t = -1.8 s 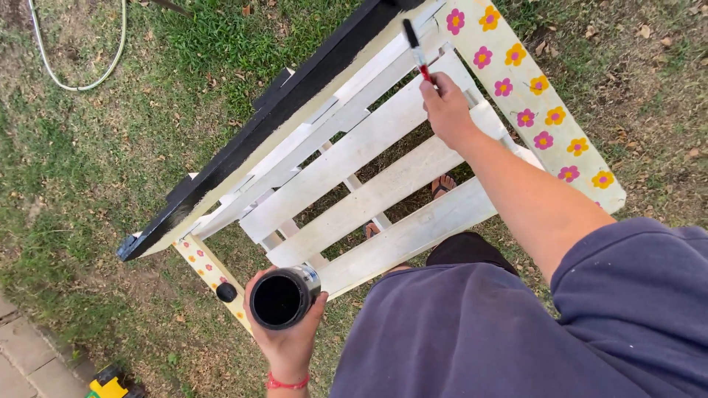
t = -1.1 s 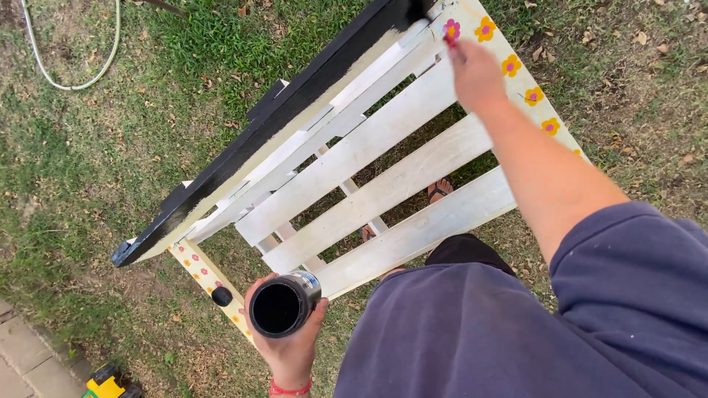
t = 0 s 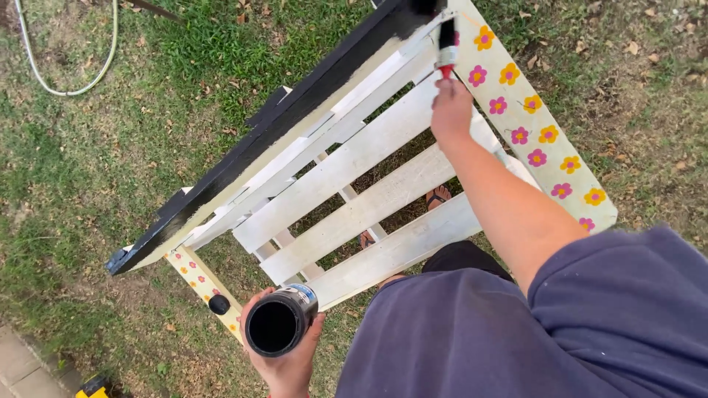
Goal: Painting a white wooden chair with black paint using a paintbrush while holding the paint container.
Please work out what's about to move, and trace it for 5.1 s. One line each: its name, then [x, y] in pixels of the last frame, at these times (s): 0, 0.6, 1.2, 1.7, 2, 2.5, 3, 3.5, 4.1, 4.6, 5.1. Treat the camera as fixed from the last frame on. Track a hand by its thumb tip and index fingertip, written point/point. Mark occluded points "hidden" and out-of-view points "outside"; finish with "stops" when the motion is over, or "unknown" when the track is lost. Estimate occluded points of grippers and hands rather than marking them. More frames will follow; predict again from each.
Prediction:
red-handled paintbrush: [447, 62] [443, 44] [459, 53] [427, 59] [474, 41] [435, 60] [420, 56] [439, 59] [375, 117] [378, 83] [427, 56]
black paint jar: [280, 320] [278, 317] [281, 318] [280, 319] [275, 323] [271, 323] [273, 318] [271, 321] [270, 314] [257, 319] [255, 319]
left hand: [321, 318]/[263, 294] [319, 317]/[261, 296] [322, 317]/[263, 296] [320, 317]/[262, 293] [316, 321]/[258, 299] [310, 320]/[254, 301] [310, 316]/[257, 295] [309, 317]/[255, 297] [308, 311]/[257, 289] [293, 317]/[245, 295] [290, 317]/[241, 297]
right hand: [445, 81]/[431, 81] [451, 60]/[434, 70] [453, 75]/[443, 77] [433, 79]/[428, 75] [468, 60]/[459, 71] [440, 75]/[423, 84] [430, 73]/[414, 81] [446, 74]/[436, 76] [391, 124]/[389, 131] [384, 102]/[383, 94] [430, 79]/[423, 75]

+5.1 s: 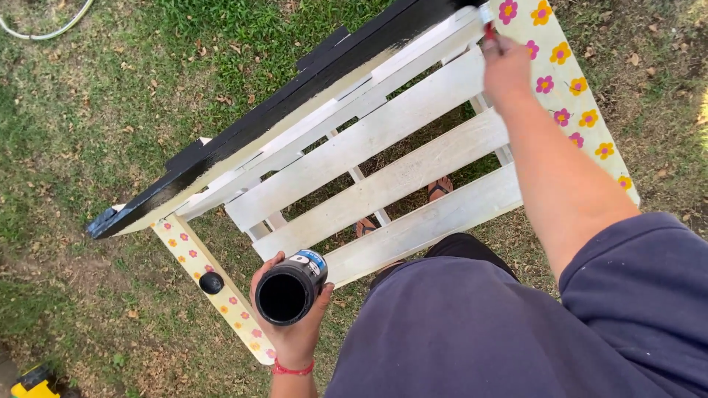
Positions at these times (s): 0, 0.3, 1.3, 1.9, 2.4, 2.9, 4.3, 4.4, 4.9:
red-handled paintbrush: [487, 22] [429, 60] [436, 67] [496, 35] [454, 42] [396, 78] [390, 87] [392, 106] [458, 64]
black paint jar: [290, 287] [287, 291] [285, 297] [290, 293] [297, 281] [288, 290] [274, 312] stops
left hand: [328, 287]/[274, 262] [326, 291]/[271, 265] [325, 294]/[271, 269] [330, 292]/[277, 265] [337, 285]/[282, 258] [326, 291]/[273, 265] [312, 309]/[257, 288] [311, 311]/[254, 291] [314, 309]/[260, 289]
right hand: [487, 46]/[477, 44] [433, 83]/[428, 72] [444, 80]/[437, 88] [486, 56]/[475, 51] [456, 77]/[455, 60] [402, 101]/[400, 88] [395, 102]/[391, 103] [398, 116]/[392, 127] [454, 74]/[440, 89]

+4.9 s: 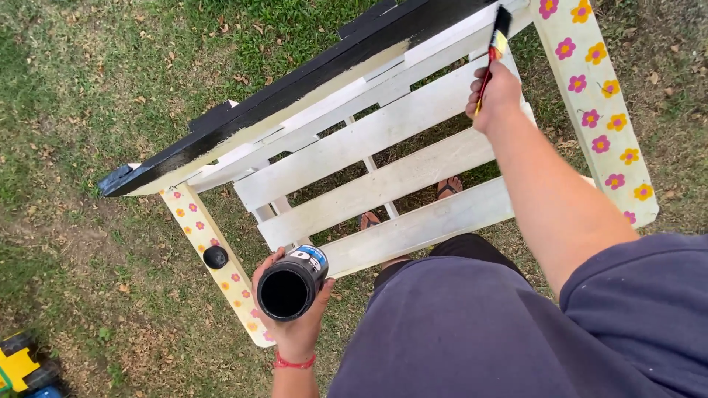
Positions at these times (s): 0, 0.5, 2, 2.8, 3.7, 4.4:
red-handled paintbrush: [496, 50] [449, 68] [501, 21] [556, 6] [574, 7] [367, 202]
black paint jar: [292, 283] [285, 286] [288, 283] [296, 280] [297, 286] [272, 291]
left hand: [330, 282]/[277, 255] [325, 285]/[273, 261] [326, 282]/[274, 257] [333, 284]/[279, 257] [335, 286]/[281, 261] [313, 295]/[257, 267]
right hand: [489, 61]/[474, 74] [443, 84]/[432, 96] [490, 42]/[478, 60] [547, 28]/[531, 35] [566, 16]/[547, 33] [380, 221]/[370, 203]

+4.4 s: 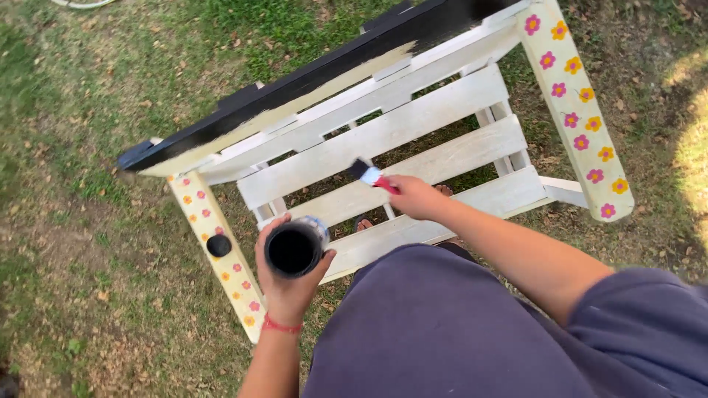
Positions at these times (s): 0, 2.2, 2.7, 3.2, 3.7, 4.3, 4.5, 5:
red-handled paintbrush: [379, 180] [303, 376] [189, 361] [184, 346] [178, 350] [290, 260] [317, 253] [400, 172]
black paint jar: [297, 245] [210, 303] [187, 311] [177, 302] [189, 310] [211, 265] [218, 259] [239, 230]
left hand: [334, 253]/[285, 221] [217, 289]/[168, 275] [176, 296]/[154, 281] [177, 291]/[143, 270] [191, 297]/[154, 280] [230, 269]/[173, 240] [238, 267]/[181, 232] [270, 250]/[215, 206]
right hand: [392, 197]/[382, 183] outside outside/[220, 383] [197, 397]/[221, 355] [181, 370]/[197, 345] [319, 233]/[331, 269] [356, 235]/[351, 266] [435, 207]/[420, 186]

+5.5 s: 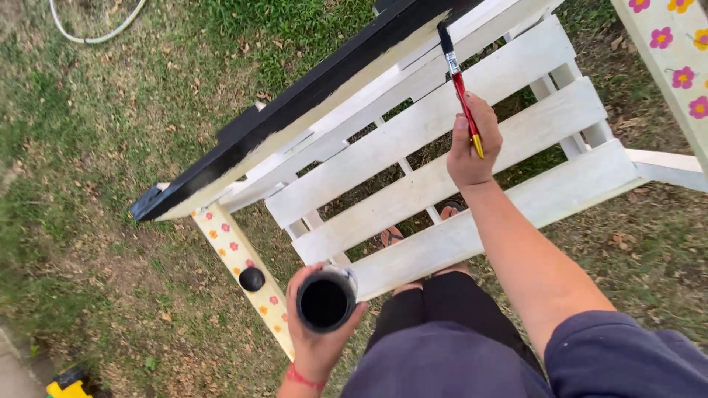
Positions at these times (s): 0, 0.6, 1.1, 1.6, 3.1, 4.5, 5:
red-handled paintbrush: [456, 74] [422, 73] [438, 65] [430, 73] [410, 79] [386, 111] [421, 96]
black paint jar: [327, 297] [370, 249] [364, 253] [371, 253] [357, 254] [351, 261] [352, 258]
left hand: [364, 303]/[313, 267] [395, 262]/[361, 226] [387, 266]/[355, 232] [394, 265]/[362, 230] [380, 262]/[349, 232] [373, 272]/[342, 241] [374, 269]/[344, 239]
right hand: [462, 120]/[467, 97] [441, 102]/[438, 90] [455, 96]/[448, 85] [447, 100]/[443, 89] [432, 91]/[427, 84] [402, 139]/[398, 132] [432, 126]/[430, 116]

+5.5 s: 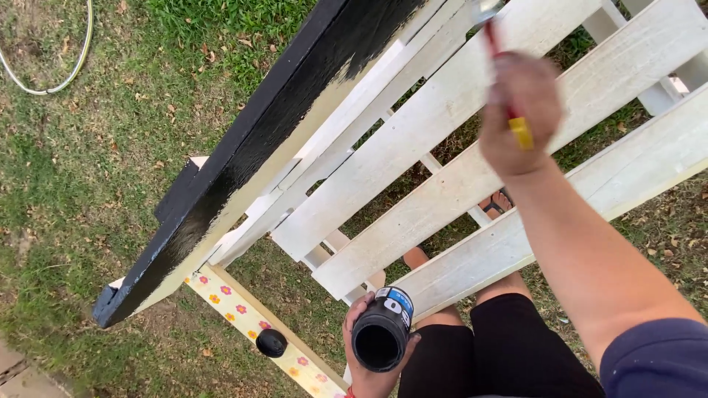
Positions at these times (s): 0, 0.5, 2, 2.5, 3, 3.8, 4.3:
red-handled paintbrush: [489, 24] [403, 112] [528, 202] [499, 292] outside [393, 345] [427, 287]
black paint jar: [383, 328] [388, 329] [370, 303] [268, 367] outside [301, 366] [327, 309]
left hand: [416, 338]/[365, 304] [420, 338]/[370, 302] [395, 311]/[345, 280] [276, 355]/[236, 349] outside [296, 352]/[274, 344] [327, 294]/[285, 289]
right hand: [484, 96]/[486, 110] [421, 144]/[410, 148] [565, 169]/[545, 187] unknown

